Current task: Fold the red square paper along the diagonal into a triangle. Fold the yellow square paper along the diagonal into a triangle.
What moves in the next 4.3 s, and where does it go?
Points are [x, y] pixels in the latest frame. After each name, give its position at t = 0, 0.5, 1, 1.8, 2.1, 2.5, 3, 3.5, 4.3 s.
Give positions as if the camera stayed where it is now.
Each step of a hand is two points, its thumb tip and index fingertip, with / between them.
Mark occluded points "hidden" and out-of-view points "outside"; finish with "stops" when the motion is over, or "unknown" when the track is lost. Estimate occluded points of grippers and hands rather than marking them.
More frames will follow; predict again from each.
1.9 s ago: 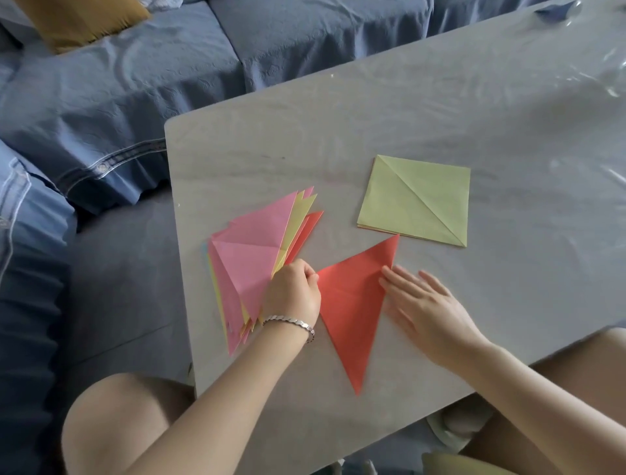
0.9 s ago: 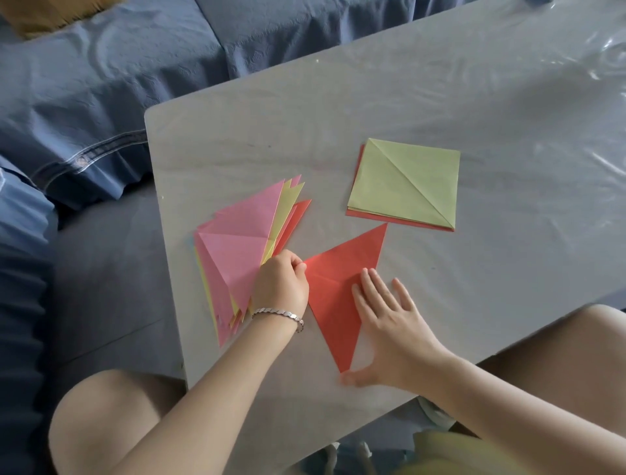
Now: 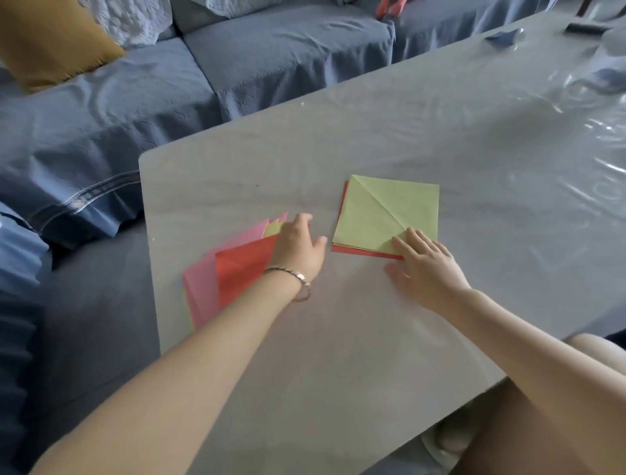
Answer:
yellow paper sheet: [389, 214] [392, 210] [369, 274] [354, 303] [355, 313] [357, 309] [363, 324] [360, 335] [360, 347]
green paper sheet: hidden hidden [398, 230] [346, 262] stops
red square paper: [362, 252] [379, 247] [407, 230] [390, 243] stops
left hand: [317, 236]/[306, 217] [353, 234]/[342, 231] [313, 282]/[311, 266] [296, 335]/[293, 329] [314, 334]/[304, 319] [314, 268]/[320, 272] [335, 307]/[346, 307] [343, 316]/[344, 288] [338, 319]/[337, 291]
right hand: [385, 262]/[391, 233] [388, 266]/[395, 248] [370, 326]/[363, 287] [378, 365]/[368, 352] [390, 365]/[373, 359] [395, 359]/[386, 357] [367, 313]/[376, 311] [358, 303]/[370, 306] [369, 314]/[368, 293]

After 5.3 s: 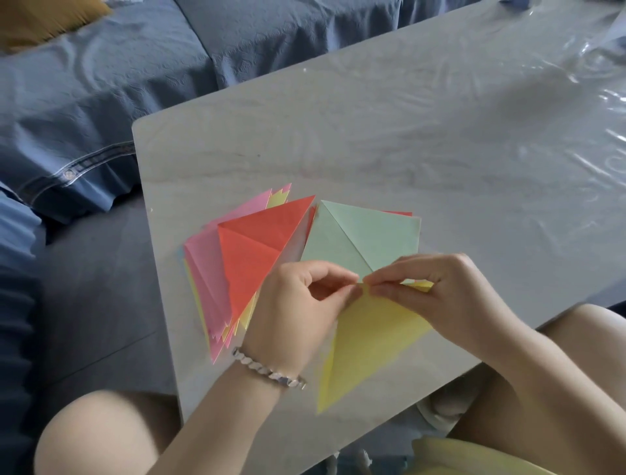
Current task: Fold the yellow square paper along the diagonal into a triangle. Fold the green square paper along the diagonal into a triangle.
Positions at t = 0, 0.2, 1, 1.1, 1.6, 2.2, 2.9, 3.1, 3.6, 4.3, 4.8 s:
yellow paper sheet: [370, 335] [374, 298] [355, 287] [355, 288] [356, 287] [323, 259] [228, 247] stops
green paper sheet: [360, 240] [360, 240] [360, 240] [360, 240] [360, 240] [360, 240] [360, 240] [362, 259] [367, 253] [360, 248] [348, 290]
left hand: [362, 286]/[369, 280] [335, 264]/[338, 263] [309, 268]/[314, 271] [308, 268]/[313, 271] [309, 269]/[313, 272] [278, 240]/[286, 238] [325, 266]/[303, 241] [321, 260]/[300, 236] [318, 247]/[310, 250] [302, 233]/[293, 261] [306, 300]/[299, 286]
right hand: [365, 290]/[355, 288] [370, 257]/[367, 254] [372, 242]/[373, 223] [370, 238]/[371, 215] [372, 345]/[370, 256] [357, 350]/[357, 258] [370, 325]/[372, 281] [367, 322]/[373, 283] [365, 320]/[362, 273] [376, 337]/[370, 269] [384, 320]/[375, 317]

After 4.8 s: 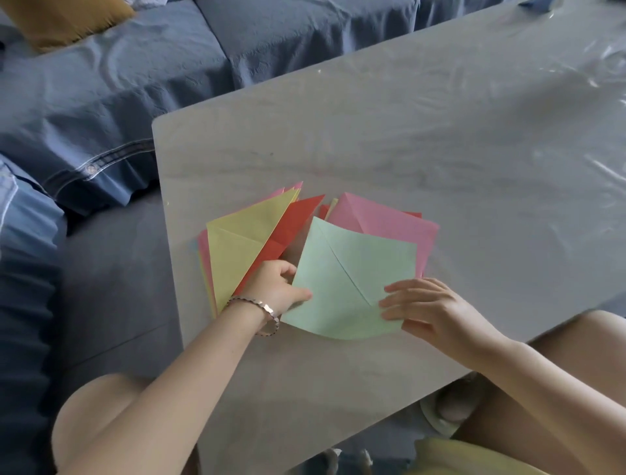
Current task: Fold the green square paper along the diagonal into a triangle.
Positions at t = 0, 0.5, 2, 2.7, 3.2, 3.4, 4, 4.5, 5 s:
green paper sheet: [354, 280] [362, 280] [381, 298] [379, 303] [375, 300] [354, 277] stops
left hand: [313, 295]/[307, 281] [345, 259]/[347, 259] [369, 259]/[371, 241] [365, 267]/[369, 254] [362, 259]/[363, 260] [327, 252]/[324, 251] [315, 256]/[314, 257] stops
right hand: [389, 317]/[381, 314] [394, 290]/[389, 287] [392, 263]/[393, 256] [386, 271]/[392, 266] [375, 251]/[374, 253] [369, 275]/[365, 274] [384, 271]/[383, 263] [386, 238]/[390, 214] [347, 340]/[377, 276]

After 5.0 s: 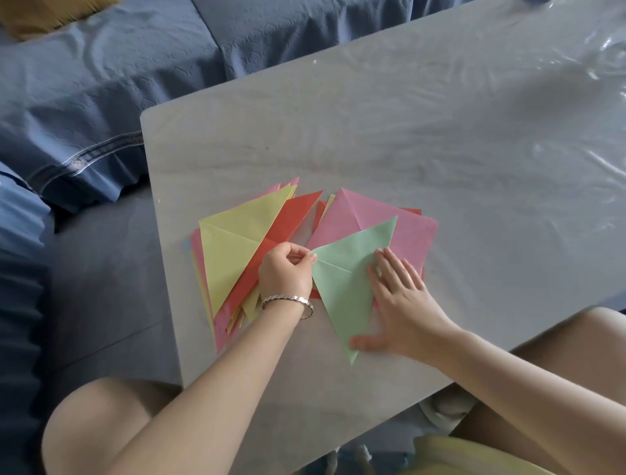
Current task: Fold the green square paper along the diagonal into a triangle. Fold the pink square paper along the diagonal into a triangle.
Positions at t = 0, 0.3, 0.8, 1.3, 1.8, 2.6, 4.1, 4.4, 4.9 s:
green paper sheet: [350, 275] [349, 274] [254, 238] [248, 239] stops
pink paper sheet: [396, 235] [396, 235] [396, 235] [396, 235] [374, 251] [378, 251] [370, 289] [375, 295] [379, 299]
left hand: [312, 253]/[310, 256] [311, 253]/[310, 255] [222, 202]/[217, 197] [334, 246]/[318, 224] [337, 255]/[311, 228] [327, 235]/[322, 232] [371, 263]/[358, 243] [354, 266]/[355, 246] [359, 264]/[358, 247]
right hand: [347, 342]/[376, 274] [338, 371]/[355, 272] [378, 305]/[381, 272] [375, 314]/[386, 282] [376, 323]/[384, 286] [386, 330]/[390, 297] [378, 273]/[384, 274] [380, 268]/[385, 268] [387, 264]/[387, 250]

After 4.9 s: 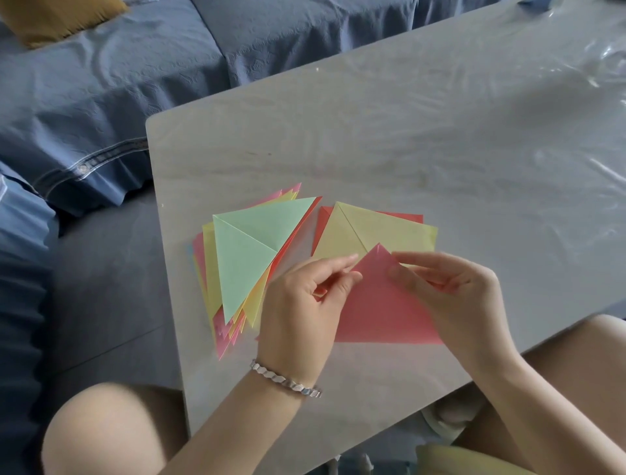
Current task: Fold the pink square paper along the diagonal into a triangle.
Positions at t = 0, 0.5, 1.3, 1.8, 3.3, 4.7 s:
pink paper sheet: [379, 304] [383, 308] [382, 321] [354, 290] [352, 304] [353, 298]
left hand: [360, 269]/[359, 252] [359, 269]/[362, 252] [365, 273]/[363, 252] [324, 265]/[323, 269] [313, 270]/[314, 274] [314, 270]/[315, 274]
right hand: [388, 269]/[388, 255] [396, 275]/[392, 262] [384, 281]/[384, 275] [365, 320]/[351, 304] [332, 289]/[358, 230] [362, 417]/[350, 299]

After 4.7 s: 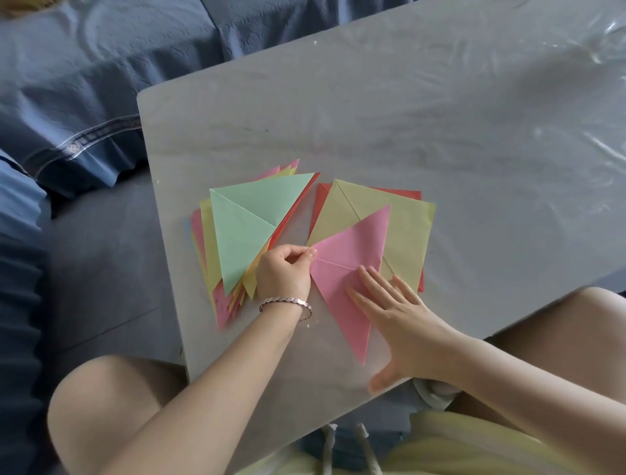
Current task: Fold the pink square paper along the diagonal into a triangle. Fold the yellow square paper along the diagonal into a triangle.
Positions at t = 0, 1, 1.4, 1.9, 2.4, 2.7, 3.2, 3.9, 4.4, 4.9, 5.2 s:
pink paper sheet: [352, 269] [245, 205] stops
yellow paper sheet: [386, 230] [386, 230] [375, 233] [353, 230] [367, 247] [357, 247] [362, 264] [365, 268] [367, 271] [354, 257] [356, 258]
left hand: [312, 246]/[313, 249] [346, 244]/[320, 218] [332, 236]/[315, 211] [303, 228]/[290, 222] [317, 258]/[319, 262] [322, 229]/[323, 217] [344, 239]/[351, 218] [345, 243]/[353, 226] [339, 245]/[342, 247] [316, 245]/[318, 248] [315, 245]/[318, 249]
right hand: [359, 384]/[349, 273] [377, 314]/[382, 270] [371, 304]/[371, 254] [398, 285]/[384, 272] [395, 247]/[397, 244] [378, 245]/[388, 244] [371, 246]/[378, 230] [376, 247]/[377, 240] [372, 229]/[361, 223] [372, 287]/[364, 288] [382, 247]/[384, 244]

